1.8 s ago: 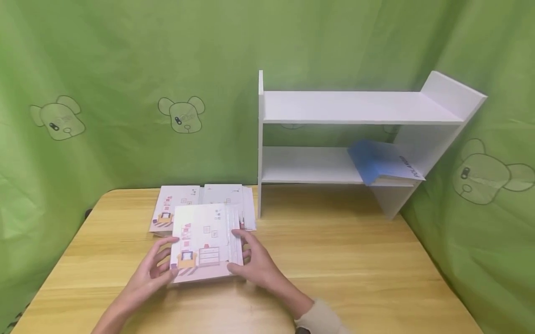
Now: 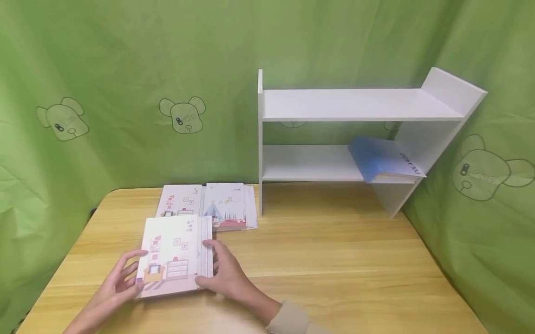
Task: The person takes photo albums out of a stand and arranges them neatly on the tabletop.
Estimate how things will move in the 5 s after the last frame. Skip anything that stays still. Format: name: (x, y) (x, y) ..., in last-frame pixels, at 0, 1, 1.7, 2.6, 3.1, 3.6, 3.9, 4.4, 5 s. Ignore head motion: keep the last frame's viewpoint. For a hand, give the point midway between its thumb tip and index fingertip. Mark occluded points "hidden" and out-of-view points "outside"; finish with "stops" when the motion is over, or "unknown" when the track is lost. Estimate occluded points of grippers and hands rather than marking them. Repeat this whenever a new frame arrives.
stack of white illustrated photo albums: (174, 255) (163, 263) (162, 266) (163, 268) stops
left hand: (160, 265) (151, 271) (151, 274) (155, 276) (157, 277) (159, 275) (159, 270) (160, 259) (174, 243)
right hand: (215, 258) (203, 266) (200, 269) (201, 268) (201, 269) (203, 271) (206, 272) (214, 259) (229, 247)

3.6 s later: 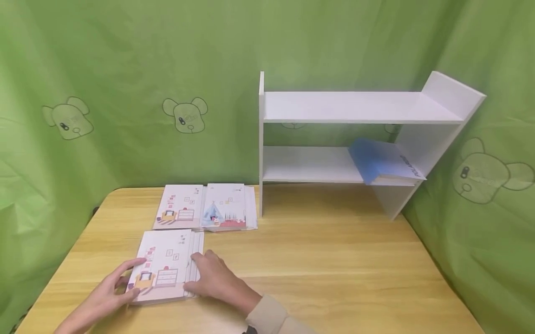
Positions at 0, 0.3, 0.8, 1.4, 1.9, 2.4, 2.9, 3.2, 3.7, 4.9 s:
left hand: (158, 274) (159, 268) (161, 258) (174, 241) (184, 231) (198, 228) (212, 218) (222, 214) (237, 209) (271, 203)
right hand: (203, 270) (206, 271) (213, 258) (228, 247) (240, 237) (260, 230) (277, 222) (289, 214) (304, 208) (336, 202)

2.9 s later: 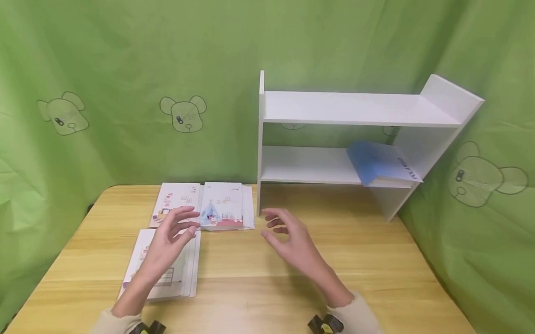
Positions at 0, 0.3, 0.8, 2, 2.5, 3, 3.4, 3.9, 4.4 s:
left hand: (209, 217) (219, 213) (235, 208) (268, 203) (283, 202) (296, 201) (308, 200) (323, 199) (340, 195)
right hand: (275, 222) (287, 214) (301, 209) (334, 202) (349, 202) (359, 204) (369, 204) (388, 206) (407, 203)

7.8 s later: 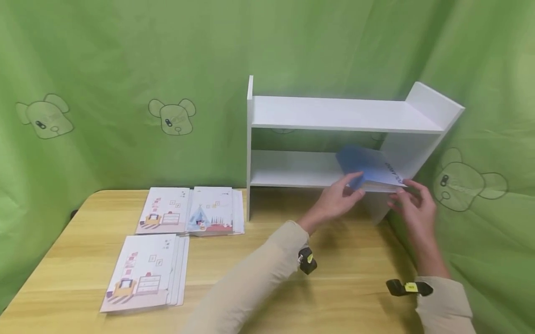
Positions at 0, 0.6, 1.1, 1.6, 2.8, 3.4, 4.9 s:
blue Polaroid photo album stack: (369, 169) (370, 170) (368, 174) (368, 177) (368, 185) (368, 192) (360, 210)
left hand: (375, 181) (378, 183) (377, 189) (377, 196) (371, 195) (369, 203) (358, 224)
right hand: (410, 185) (409, 186) (411, 189) (406, 188) (404, 200) (405, 206) (397, 224)

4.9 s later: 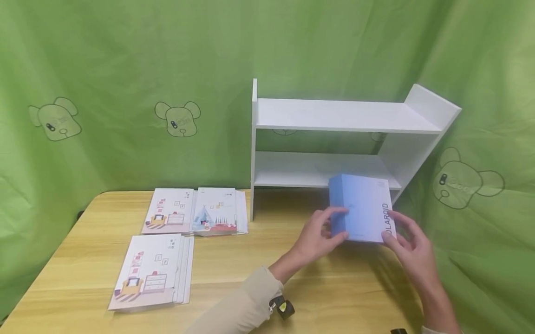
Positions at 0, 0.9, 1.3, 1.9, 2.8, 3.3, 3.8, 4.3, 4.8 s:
blue Polaroid photo album stack: (361, 209) (355, 218) (349, 222) (340, 226) (331, 228) (324, 229) (318, 230) (312, 231) (304, 232)
left hand: (360, 222) (353, 233) (348, 237) (341, 239) (332, 242) (324, 243) (318, 244) (312, 245) (303, 246)
right hand: (397, 222) (390, 231) (383, 234) (375, 234) (364, 236) (357, 236) (351, 236) (344, 237) (335, 238)

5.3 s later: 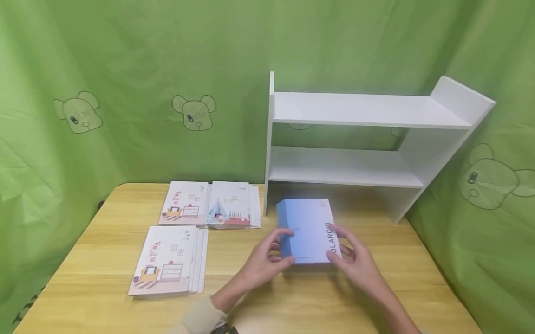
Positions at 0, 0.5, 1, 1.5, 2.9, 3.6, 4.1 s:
blue Polaroid photo album stack: (308, 231) (297, 234) (289, 235) (280, 236) (259, 241) (252, 245) (246, 246)
left hand: (307, 244) (296, 246) (286, 242) (278, 242) (257, 249) (249, 254) (243, 255)
right hand: (340, 237) (328, 240) (318, 243) (311, 239) (291, 242) (283, 245) (277, 247)

